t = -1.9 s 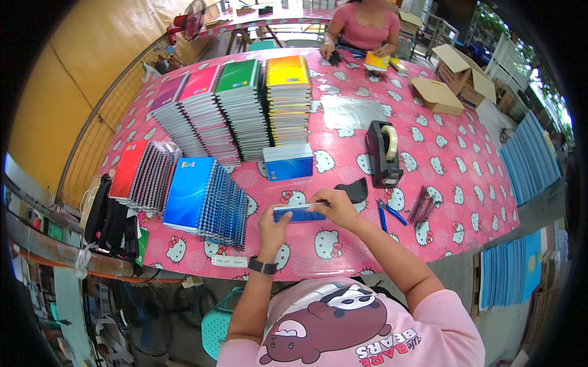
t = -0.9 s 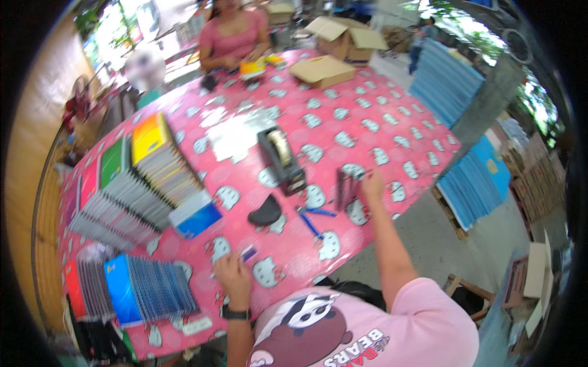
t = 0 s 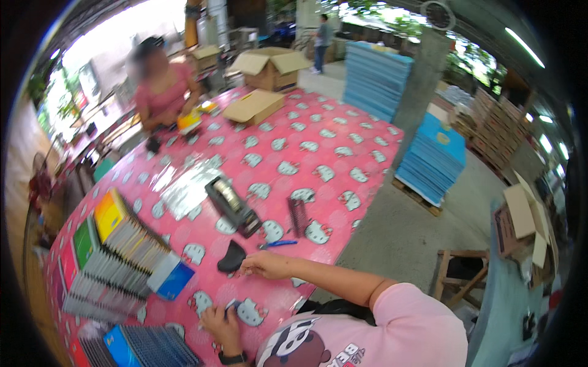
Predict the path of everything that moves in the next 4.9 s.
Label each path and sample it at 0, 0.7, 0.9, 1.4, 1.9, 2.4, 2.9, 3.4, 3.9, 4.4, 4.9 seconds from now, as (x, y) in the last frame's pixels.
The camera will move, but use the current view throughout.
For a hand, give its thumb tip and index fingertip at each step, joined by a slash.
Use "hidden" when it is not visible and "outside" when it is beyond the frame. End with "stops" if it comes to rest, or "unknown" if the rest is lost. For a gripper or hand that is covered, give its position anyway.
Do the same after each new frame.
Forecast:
blue notebook: (223, 312) (226, 316) (225, 315) (224, 315) (225, 318) (227, 315) (234, 318) (237, 314) (242, 314) (236, 314) (232, 313)
black rubber pad: (231, 258) (231, 258) (231, 258) (231, 258) (234, 257) (245, 278) (240, 295) (235, 300) (237, 301) (238, 310) (228, 303)
black spiral binding coil: (241, 272) (250, 287) (250, 289) (249, 292) (260, 300) (258, 298) (258, 301) (249, 303) (253, 305) (256, 304) (258, 304)
left hand: (232, 309)/(225, 308) (239, 310)/(233, 307) (239, 309)/(233, 306) (240, 308)/(233, 305) (246, 307)/(236, 302) (241, 309)/(230, 308) (247, 316)/(232, 308) (237, 316)/(208, 309) (243, 317)/(224, 317) (228, 312)/(217, 311) (228, 316)/(216, 314)
right hand: (251, 272)/(245, 270) (249, 297)/(241, 293) (251, 298)/(242, 295) (247, 297)/(231, 292) (236, 264)/(234, 239) (250, 285)/(242, 276) (250, 302)/(242, 297) (246, 306)/(236, 303) (247, 305)/(238, 299) (256, 317)/(231, 305) (246, 313)/(221, 295)

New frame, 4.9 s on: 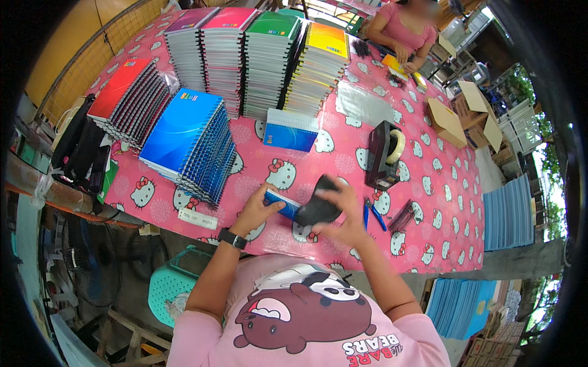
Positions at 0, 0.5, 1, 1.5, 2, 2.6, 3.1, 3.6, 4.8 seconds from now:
black rubber pad: (319, 204) (323, 208) (316, 207) (324, 196) (310, 218) (312, 217) (331, 193) (337, 189) (337, 189)
black spiral binding coil: (318, 228) (320, 231) (321, 229) (311, 214) (317, 223) (324, 234) (312, 221) hidden hidden
left hand: (284, 206)/(276, 193) (287, 215)/(280, 203) (288, 215)/(280, 204) (286, 205)/(279, 196) (283, 208)/(278, 194) (286, 221)/(282, 211) (286, 218)/(282, 209) (286, 211)/(284, 206) (287, 210)/(283, 201)
right hand: (315, 225)/(320, 192) (325, 214)/(319, 205) (321, 216)/(313, 209) (316, 219)/(324, 193) (308, 241)/(307, 213) (324, 220)/(311, 211) (329, 207)/(335, 189) (302, 209)/(301, 201) (296, 218)/(287, 199)

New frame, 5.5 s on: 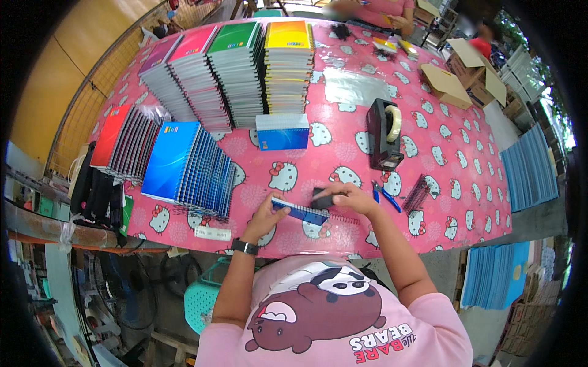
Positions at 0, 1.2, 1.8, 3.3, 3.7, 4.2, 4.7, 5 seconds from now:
blue notebook: (300, 212) (298, 207) (295, 210) (172, 161) (165, 160) stops
blue notebook: (283, 139) (283, 139) (283, 139) (283, 139) (283, 139) (282, 140) (278, 194) (293, 196)
black rubber pad: (322, 198) (317, 181) (317, 181) (317, 181) (317, 181) (317, 181) (345, 167) (356, 162)
black spiral binding coil: (320, 214) (301, 202) (298, 206) (152, 158) (146, 159) stops
left hand: (288, 209)/(284, 202) (301, 209)/(297, 201) (297, 212)/(292, 204) (144, 175)/(150, 159) (134, 191)/(133, 175) (261, 222)/(264, 204) (276, 194)/(276, 185) (292, 196)/(294, 192)
right hand: (327, 206)/(319, 196) (300, 211)/(300, 192) (295, 213)/(301, 198) (191, 124)/(187, 119) (232, 118)/(227, 108) (295, 132)/(294, 126) (300, 197)/(300, 181) (337, 173)/(335, 162)

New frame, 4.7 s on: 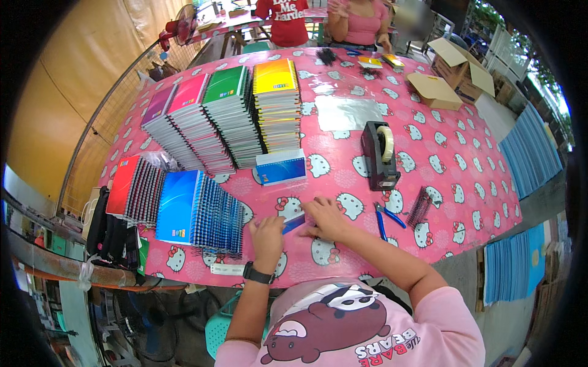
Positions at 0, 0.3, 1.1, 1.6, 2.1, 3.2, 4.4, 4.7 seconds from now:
blue notebook: (286, 227) (300, 227) (308, 232) (304, 232) (306, 232) (307, 236) (310, 238) (310, 244)
black rubber pad: (343, 195) (354, 188) (353, 192) (353, 192) (353, 192) (347, 190) (333, 231) (336, 229)
black spiral binding coil: hidden hidden (433, 201) (414, 202) (343, 226) (353, 242) (349, 242) (341, 240)
left hand: (284, 226)/(283, 218) (299, 227)/(300, 223) (308, 233)/(309, 228) (312, 235)/(313, 228) (319, 235)/(317, 229) (331, 240)/(330, 230) (321, 245)/(313, 225) (316, 243)/(308, 234)
right hand: (307, 226)/(305, 212) (339, 200)/(336, 189) (431, 199)/(437, 196) (412, 197)/(412, 192) (341, 229)/(335, 223) (343, 207)/(349, 182) (342, 240)/(329, 234) (348, 233)/(333, 231)

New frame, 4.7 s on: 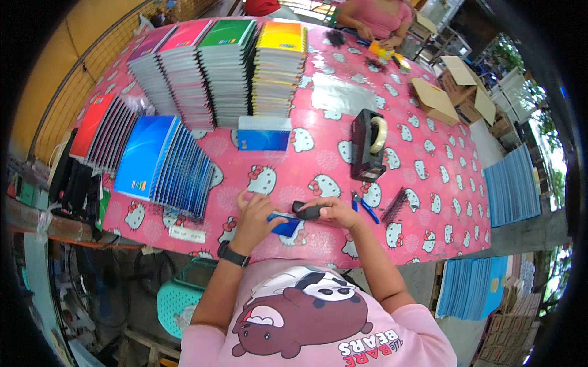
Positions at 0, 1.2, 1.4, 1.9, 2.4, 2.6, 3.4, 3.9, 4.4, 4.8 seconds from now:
blue notebook: (277, 221) (277, 225) (277, 225) (278, 223) (281, 218) (280, 217) (259, 236) (143, 172) (143, 154) (142, 154)
black rubber pad: (308, 210) (296, 210) (288, 214) (283, 202) (299, 189) stops
black spiral binding coil: (311, 222) (302, 236) (303, 236) (286, 226) (286, 208) (284, 208) (256, 222) (169, 192) (160, 163) (161, 158)
left hand: (283, 221)/(277, 210) (278, 230)/(261, 216) (279, 229)/(262, 217) (279, 227)/(263, 215) (280, 213)/(271, 204) (277, 213)/(272, 206) (258, 223)/(246, 213) (131, 185)/(120, 168) (105, 172)/(126, 153) (93, 211)/(93, 185)
right hand: (319, 216)/(303, 211) (297, 224)/(295, 210) (295, 222)/(289, 211) (284, 219)/(281, 201) (283, 214)/(281, 200) (282, 214)/(281, 201) (259, 228)/(256, 214) (185, 109)/(183, 105) (173, 115)/(166, 114) (219, 126)/(216, 117)

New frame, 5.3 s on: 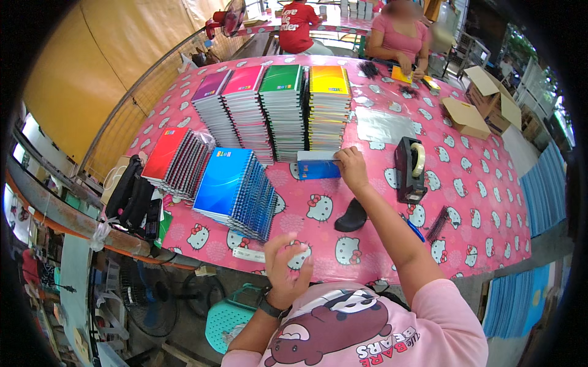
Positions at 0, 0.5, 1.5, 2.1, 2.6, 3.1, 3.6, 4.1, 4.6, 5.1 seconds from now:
blue notebook: (320, 169) (327, 235) (346, 235) (337, 234) (330, 234) (330, 233) (329, 236) (330, 240) (332, 240) (334, 244)
black rubber pad: (351, 217) (351, 217) (351, 217) (351, 217) (351, 217) (351, 217) (352, 215) (349, 216) (344, 217) (349, 237)
black spiral binding coil: hidden hidden (450, 223) (417, 202) (360, 231) (360, 235) (365, 246) (364, 249) (363, 248) (367, 259)
left hand: (310, 257)/(301, 244) (318, 238)/(312, 230) (331, 237)/(332, 231) (330, 238)/(336, 232) (333, 239)/(338, 232) (334, 240)/(338, 232) (345, 248)/(347, 236) (341, 249)/(341, 242) (340, 251)/(337, 241) (329, 252)/(324, 242)
right hand: (337, 164)/(337, 159) (338, 232)/(339, 230) (449, 225)/(452, 224) (417, 211)/(415, 204) (362, 236)/(360, 230) (359, 242)/(353, 231) (356, 239)/(353, 228) (353, 227)/(357, 218) (342, 234)/(343, 211) (350, 243)/(344, 239)

